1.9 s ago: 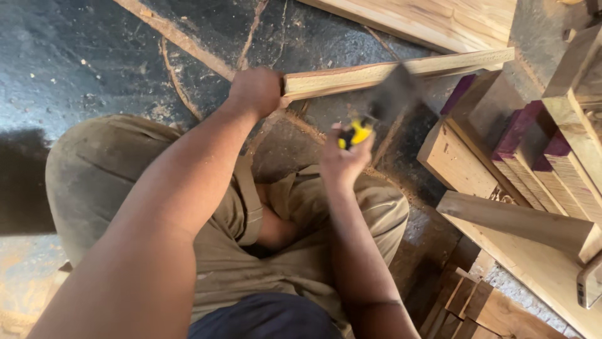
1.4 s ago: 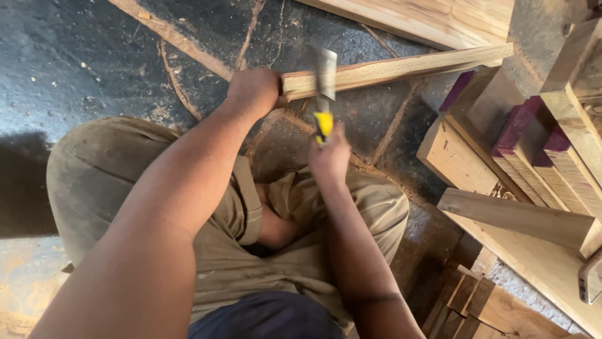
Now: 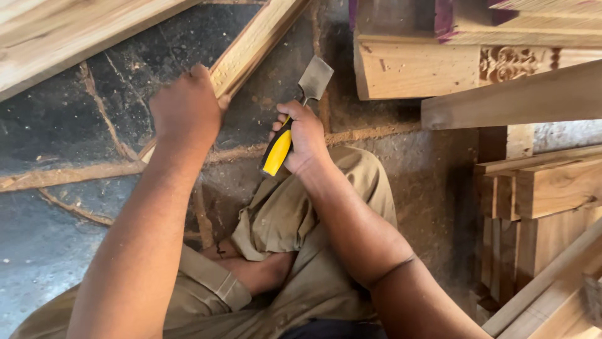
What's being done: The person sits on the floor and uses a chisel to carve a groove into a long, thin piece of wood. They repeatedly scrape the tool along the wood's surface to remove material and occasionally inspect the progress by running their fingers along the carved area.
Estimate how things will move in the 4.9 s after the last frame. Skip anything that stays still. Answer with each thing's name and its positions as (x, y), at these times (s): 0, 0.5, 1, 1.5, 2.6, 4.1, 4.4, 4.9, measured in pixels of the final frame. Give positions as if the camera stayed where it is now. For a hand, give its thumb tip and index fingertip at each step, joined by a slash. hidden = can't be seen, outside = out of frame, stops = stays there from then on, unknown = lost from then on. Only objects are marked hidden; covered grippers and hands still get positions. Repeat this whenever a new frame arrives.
wide chisel with yellow and black handle: (297, 113) (302, 115) (309, 114) (304, 114) (239, 177) (235, 176) stops
long narrow plank with reddish-brown center grain: (240, 58) (179, 118) (131, 158) (121, 170) (113, 192) stops
left hand: (227, 102)/(196, 82) (127, 198)/(96, 188) (117, 202)/(66, 181) (190, 161)/(134, 125) (201, 162)/(175, 118) (191, 149)/(195, 136) stops
right hand: (281, 105)/(290, 107) (287, 105)/(294, 106) (292, 107)/(300, 108) (290, 106)/(296, 109) (226, 199)/(243, 194) (229, 188)/(250, 186) stops

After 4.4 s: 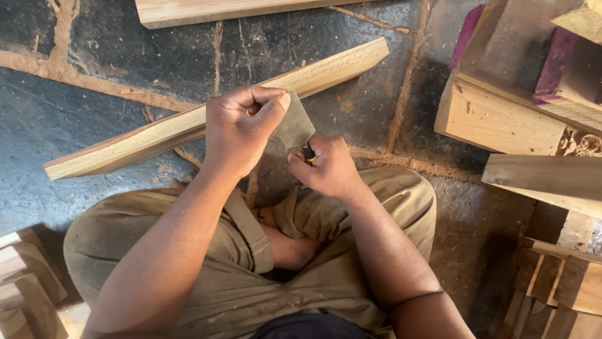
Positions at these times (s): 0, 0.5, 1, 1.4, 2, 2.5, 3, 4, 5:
wide chisel with yellow and black handle: (304, 143) (303, 143) (302, 145) (303, 146) (299, 149) (309, 146) (303, 151) (303, 149) (326, 155)
left hand: (282, 100)/(286, 97) (279, 101)/(283, 98) (278, 103)/(280, 103) (277, 103)/(279, 101) (279, 100)/(279, 100) (275, 105)/(274, 103) (300, 133)/(291, 96) (299, 138)/(307, 99) (250, 95)/(257, 105)
right hand: (293, 157)/(308, 161) (295, 158)/(309, 161) (292, 161)/(308, 162) (294, 161)/(307, 161) (289, 159)/(304, 160) (292, 155)/(302, 159) (292, 160)/(289, 159) (299, 154)/(294, 169) (287, 153)/(301, 104)

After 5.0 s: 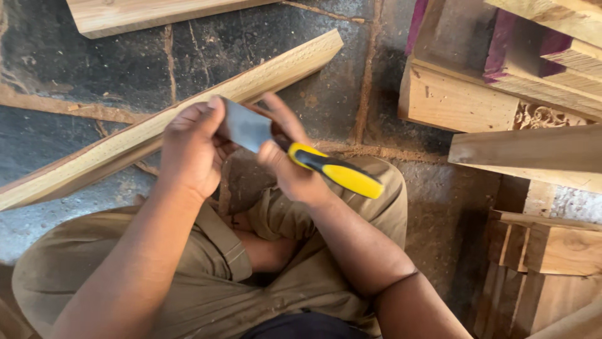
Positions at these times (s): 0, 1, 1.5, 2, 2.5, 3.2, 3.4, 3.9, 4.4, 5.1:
wide chisel with yellow and black handle: (296, 153) outside outside outside (316, 9) (310, 1) (256, 34) outside (441, 30) outside
long narrow plank with reddish-brown center grain: (165, 127) (149, 119) (154, 118) (154, 118) (151, 121) (144, 126) (145, 124) (147, 126) (188, 107) (200, 90)
left hand: (211, 98)/(220, 108) (180, 132)/(168, 106) (179, 130)/(170, 112) (178, 129)/(171, 114) (175, 126)/(170, 110) (168, 129)/(168, 113) (172, 126)/(170, 110) (174, 130)/(167, 114) (188, 119)/(190, 107) (150, 134)/(151, 122)
right hand: (256, 154)/(266, 103) (350, 2)/outside (348, 4)/outside (341, 6)/outside (301, 28)/(308, 23) (284, 24)/(294, 25) (254, 60)/(266, 68) (365, 3)/(369, 2) (389, 34)/(391, 40) outside

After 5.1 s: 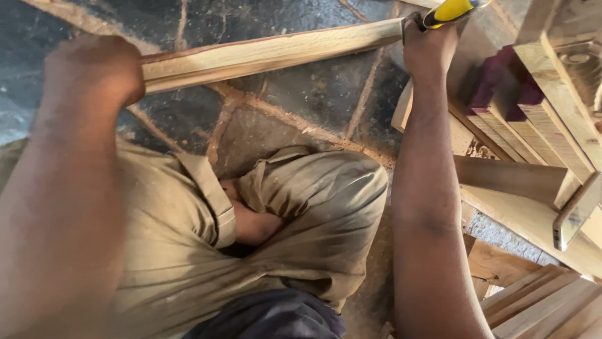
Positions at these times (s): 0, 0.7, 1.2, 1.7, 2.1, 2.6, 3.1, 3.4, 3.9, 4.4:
wide chisel with yellow and black handle: (437, 17) (366, 3) (331, 6) (300, 87) (460, 41) (419, 5) (374, 3) (231, 36) (237, 21) (180, 55)
long narrow plank with reddish-brown center grain: (240, 59) (246, 58) (258, 56) (263, 55) (327, 41) (314, 39) (319, 28) (328, 32) (321, 26) (321, 30)
left hand: (121, 84)/(123, 69) (125, 85)/(120, 60) (122, 78)/(118, 58) (113, 86)/(100, 68) (191, 100)/(179, 72) (197, 103)/(185, 82) (195, 87)/(176, 63) (201, 91)/(187, 66) (203, 85)/(185, 73) (197, 95)/(185, 74)
right hand: (411, 18)/(423, 17) (337, 21)/(342, 23) (306, 20)/(310, 24) (264, 83)/(266, 65) (423, 31)/(428, 33) outside (351, 3)/outside (233, 42)/(243, 43) (222, 38)/(242, 58) (176, 68)/(184, 73)

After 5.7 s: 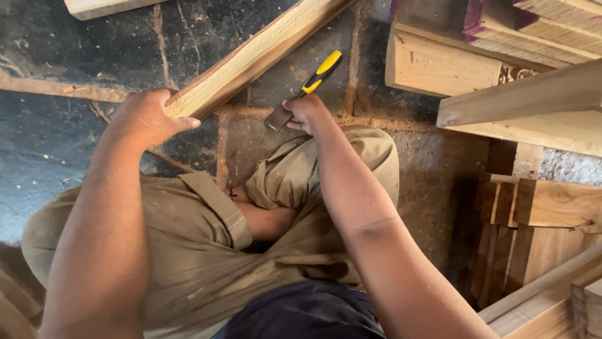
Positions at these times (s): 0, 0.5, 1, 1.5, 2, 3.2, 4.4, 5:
long narrow plank with reddish-brown center grain: (263, 49) (265, 48) (250, 20) outside outside outside outside outside
left hand: (198, 125)/(171, 108) (194, 111)/(170, 103) (147, 85)/(138, 75) (179, 91)/(160, 86) (163, 20)/(128, 8) (189, 77)/(190, 87) (190, 14)/(172, 44) (243, 86)/(194, 8)
right hand: (283, 102)/(285, 102) (310, 42)/(302, 60) (299, 17)/(288, 17) (286, 9)/(285, 12) (269, 33)/(273, 35) (274, 13)/(291, 13) (252, 34)/(250, 32) (257, 25)/(265, 15)

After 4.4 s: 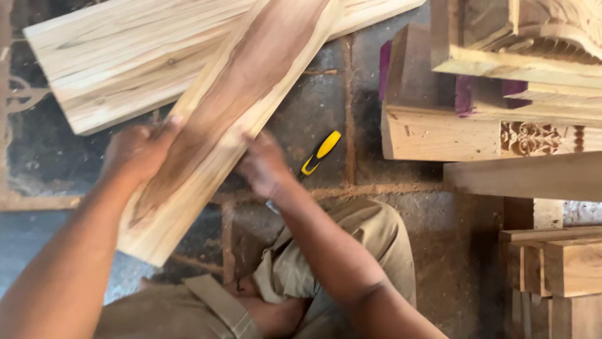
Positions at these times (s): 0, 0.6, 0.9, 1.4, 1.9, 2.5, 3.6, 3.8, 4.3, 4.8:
long narrow plank with reddish-brown center grain: (235, 104) (235, 84) (215, 69) (202, 62) (190, 56) stops
left hand: (178, 122)/(165, 144) (236, 185)/(181, 119) (189, 178)/(156, 104) unknown
right hand: (240, 130)/(238, 121) (244, 118)/(252, 101) (242, 113)/(249, 106) (243, 125)/(239, 124) (247, 133)/(243, 129) (354, 132)/(350, 134) (354, 254)/(331, 254) outside outside outside

